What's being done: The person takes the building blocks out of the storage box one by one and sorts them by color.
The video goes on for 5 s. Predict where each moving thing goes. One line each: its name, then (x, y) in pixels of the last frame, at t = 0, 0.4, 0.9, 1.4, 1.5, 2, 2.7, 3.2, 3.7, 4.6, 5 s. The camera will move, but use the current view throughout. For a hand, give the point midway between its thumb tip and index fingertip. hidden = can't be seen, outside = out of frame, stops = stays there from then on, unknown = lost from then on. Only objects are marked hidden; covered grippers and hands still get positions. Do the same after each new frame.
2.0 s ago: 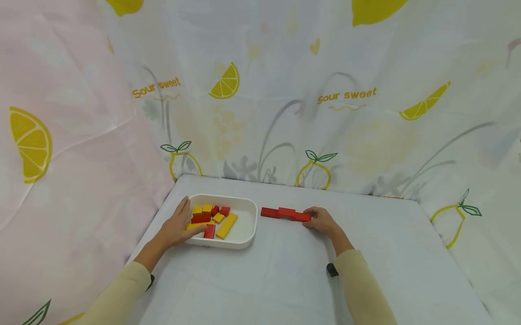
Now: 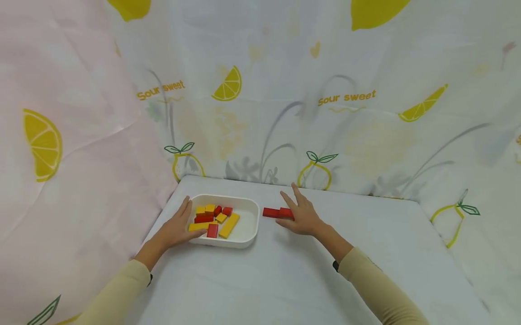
right hand: (274, 206) (262, 208) (241, 211) (225, 214) (223, 214) (213, 222) (206, 230) (205, 233) stops

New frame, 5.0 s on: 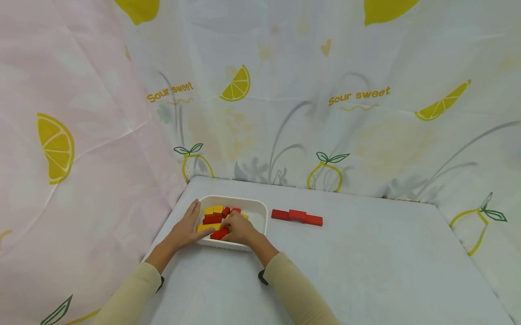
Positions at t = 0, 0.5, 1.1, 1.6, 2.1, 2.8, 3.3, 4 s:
red rectangular block: (220, 234) (223, 225) (223, 218) (227, 215) (248, 214) (316, 215) (334, 222) (332, 223)
right hand: (214, 236) (217, 228) (219, 221) (222, 219) (245, 217) (313, 218) (330, 226) (329, 226)

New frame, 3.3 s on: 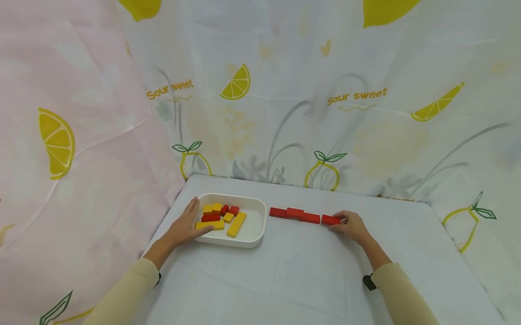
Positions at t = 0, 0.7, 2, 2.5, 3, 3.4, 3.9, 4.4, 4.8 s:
right hand: (328, 223) (326, 224) (326, 224) (325, 224) (326, 221) (330, 206) (310, 201) (281, 203) (256, 203)

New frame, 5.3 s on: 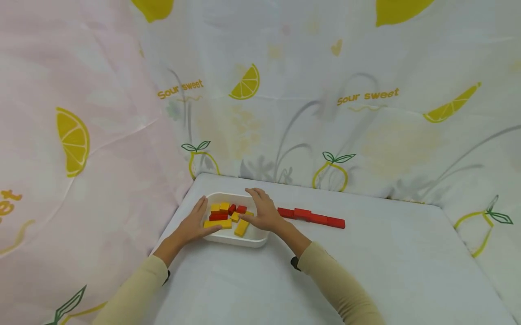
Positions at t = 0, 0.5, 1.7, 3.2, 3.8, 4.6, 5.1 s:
red rectangular block: (218, 216) (218, 216) (220, 214) (220, 218) (226, 214) (261, 210) (289, 214)
right hand: (237, 204) (220, 209) (219, 216) (216, 220) (223, 216) (255, 212) (284, 215)

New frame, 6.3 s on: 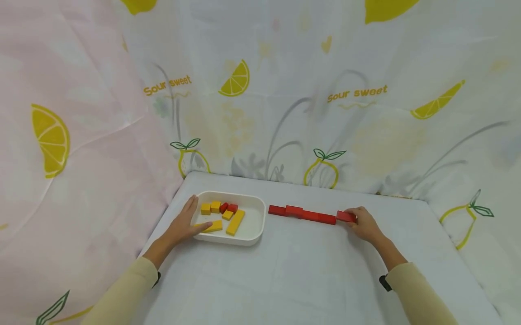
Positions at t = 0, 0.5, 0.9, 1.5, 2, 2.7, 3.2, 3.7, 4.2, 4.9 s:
right hand: (343, 221) (343, 225) (341, 224) (342, 224) (342, 224) (343, 219) (325, 208) (288, 207) (253, 207) (218, 210)

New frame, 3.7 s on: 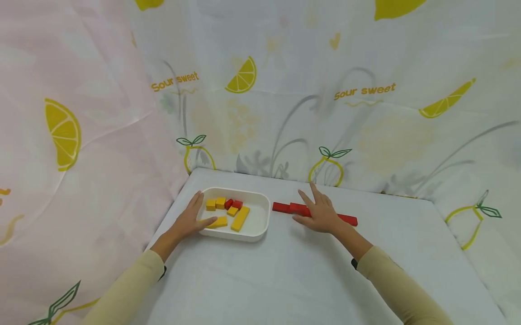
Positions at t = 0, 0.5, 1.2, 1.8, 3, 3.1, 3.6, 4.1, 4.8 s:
small red cube: (228, 203) (228, 203) (228, 203) (227, 205) (228, 205) (228, 206) (229, 206) (235, 207) (277, 204)
right hand: (293, 205) (258, 204) (223, 206) (218, 207) (220, 207) (220, 208) (219, 209) (223, 212) (267, 207)

